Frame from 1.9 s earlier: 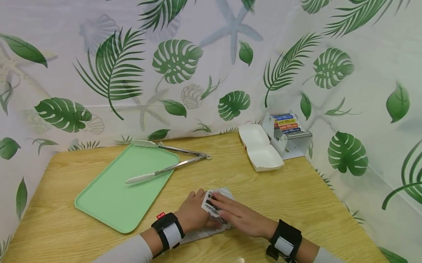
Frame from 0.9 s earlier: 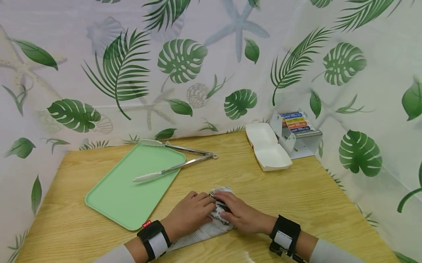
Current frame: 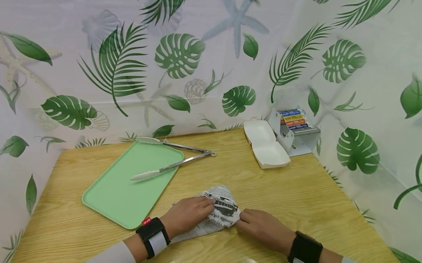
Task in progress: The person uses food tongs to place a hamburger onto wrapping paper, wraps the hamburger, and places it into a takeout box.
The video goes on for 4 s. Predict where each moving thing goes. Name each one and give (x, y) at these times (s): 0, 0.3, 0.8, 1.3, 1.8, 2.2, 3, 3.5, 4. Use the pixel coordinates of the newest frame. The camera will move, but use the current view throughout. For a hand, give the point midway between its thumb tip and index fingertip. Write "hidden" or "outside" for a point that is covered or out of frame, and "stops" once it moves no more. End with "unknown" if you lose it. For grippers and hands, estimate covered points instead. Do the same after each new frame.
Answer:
hamburger wrapped in newsprint-pattern paper: (220, 208) (219, 208) (211, 211) (205, 213) (206, 213) (208, 212) (203, 213) (203, 213) (211, 214)
left hand: (216, 204) (216, 204) (210, 204) (191, 201) (205, 201) (210, 203) (191, 202) (193, 190) (215, 185)
right hand: (243, 216) (231, 200) (218, 200) (215, 201) (215, 201) (213, 202) (213, 203) (214, 203) (218, 204)

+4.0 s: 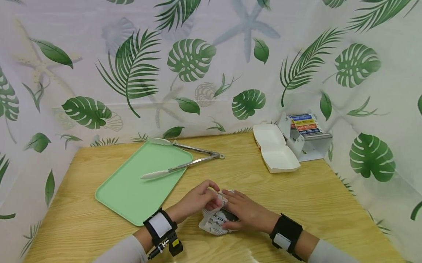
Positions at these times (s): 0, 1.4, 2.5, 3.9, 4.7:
hamburger wrapped in newsprint-pattern paper: (218, 216) (219, 212) (226, 212) stops
left hand: (223, 188) (220, 208) (230, 210) (232, 205) (231, 202)
right hand: (225, 206) (225, 206) (230, 193) (233, 196) (232, 200)

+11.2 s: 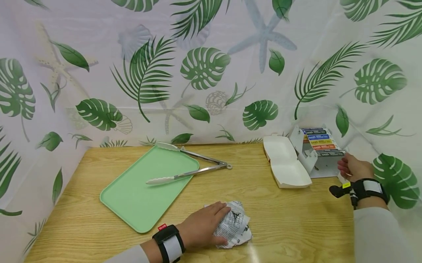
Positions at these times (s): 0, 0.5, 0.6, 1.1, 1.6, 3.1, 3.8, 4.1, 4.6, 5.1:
black label sticker: hidden hidden hidden (336, 150) (321, 153) (243, 225) stops

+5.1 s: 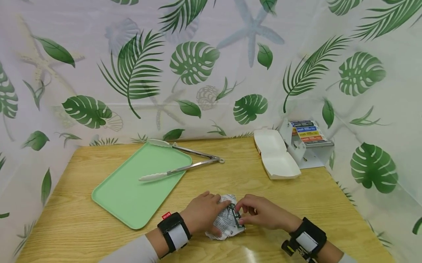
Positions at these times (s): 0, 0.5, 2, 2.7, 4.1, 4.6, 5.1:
hamburger wrapped in newsprint-pattern paper: (226, 217) (226, 217) (224, 217) (225, 217) (191, 230) (185, 231) (184, 231)
white clamshell takeout box: (276, 154) (276, 154) (276, 154) (275, 155) (245, 190) (227, 203) (226, 202)
black label sticker: (237, 216) (237, 216) (236, 219) (236, 220) (202, 232) (196, 233) (196, 232)
left hand: (232, 212) (232, 212) (231, 212) (231, 212) (201, 223) (196, 224) (195, 222)
right hand: (241, 208) (240, 211) (248, 220) (273, 176) (248, 220) (234, 239) (230, 237)

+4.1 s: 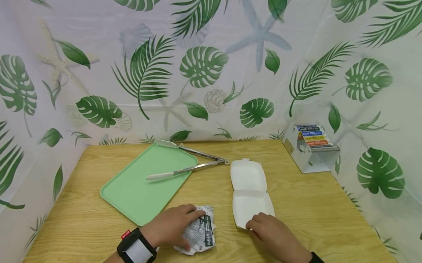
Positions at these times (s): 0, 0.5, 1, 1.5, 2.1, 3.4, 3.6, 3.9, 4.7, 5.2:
hamburger wrapped in newsprint-pattern paper: (196, 229) (191, 230) (190, 230) (187, 228) (185, 226) (236, 218) (235, 220) (235, 224) (235, 226) (236, 227)
white clamshell takeout box: (251, 192) (232, 204) (231, 203) (231, 201) (231, 201) (231, 201) (231, 201) (231, 201) (230, 205) (231, 206)
black label sticker: (208, 232) (202, 232) (202, 232) (201, 230) (200, 226) (253, 220) (252, 224) (251, 229) stops
left hand: (207, 223) (201, 223) (201, 222) (189, 213) (182, 209) (227, 203) (227, 206) (225, 208) (228, 218) (227, 220)
right hand: (253, 222) (239, 239) (236, 238) (208, 211) (202, 214) (250, 204) (249, 207) (251, 207) (251, 216) (250, 221)

